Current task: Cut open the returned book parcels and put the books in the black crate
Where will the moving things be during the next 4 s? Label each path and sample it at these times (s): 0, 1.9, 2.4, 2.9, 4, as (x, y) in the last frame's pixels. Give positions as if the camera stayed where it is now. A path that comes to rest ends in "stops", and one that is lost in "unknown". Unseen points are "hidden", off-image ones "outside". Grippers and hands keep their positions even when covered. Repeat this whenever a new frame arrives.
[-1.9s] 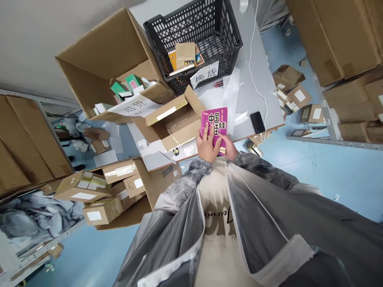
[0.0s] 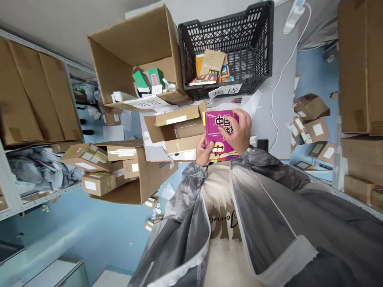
purple book: (222, 134) (232, 66) stops
translucent plastic wrapping sheet: (251, 107) (251, 107) (251, 107) (216, 136) (192, 130)

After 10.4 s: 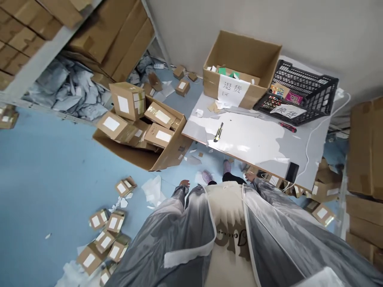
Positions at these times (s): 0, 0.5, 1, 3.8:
taped cardboard parcel with white labels: (128, 101) (128, 101) (128, 101) (225, 84)

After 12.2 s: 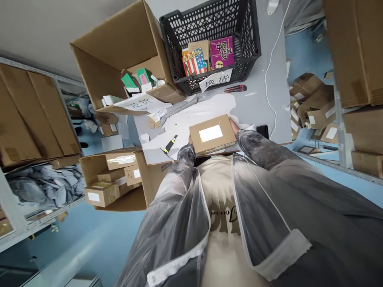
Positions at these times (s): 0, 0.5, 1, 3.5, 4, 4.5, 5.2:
taped cardboard parcel with white labels: (212, 135) (213, 133) (213, 131) (217, 144) (223, 143) (205, 137) (220, 132)

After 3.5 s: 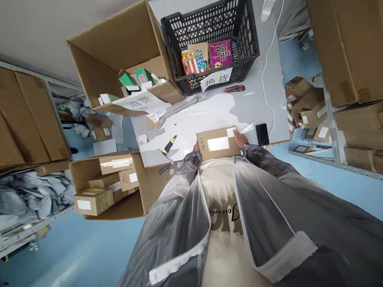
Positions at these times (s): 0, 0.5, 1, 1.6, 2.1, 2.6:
taped cardboard parcel with white labels: (218, 143) (224, 141) (206, 136) (220, 130) (224, 127) (212, 129)

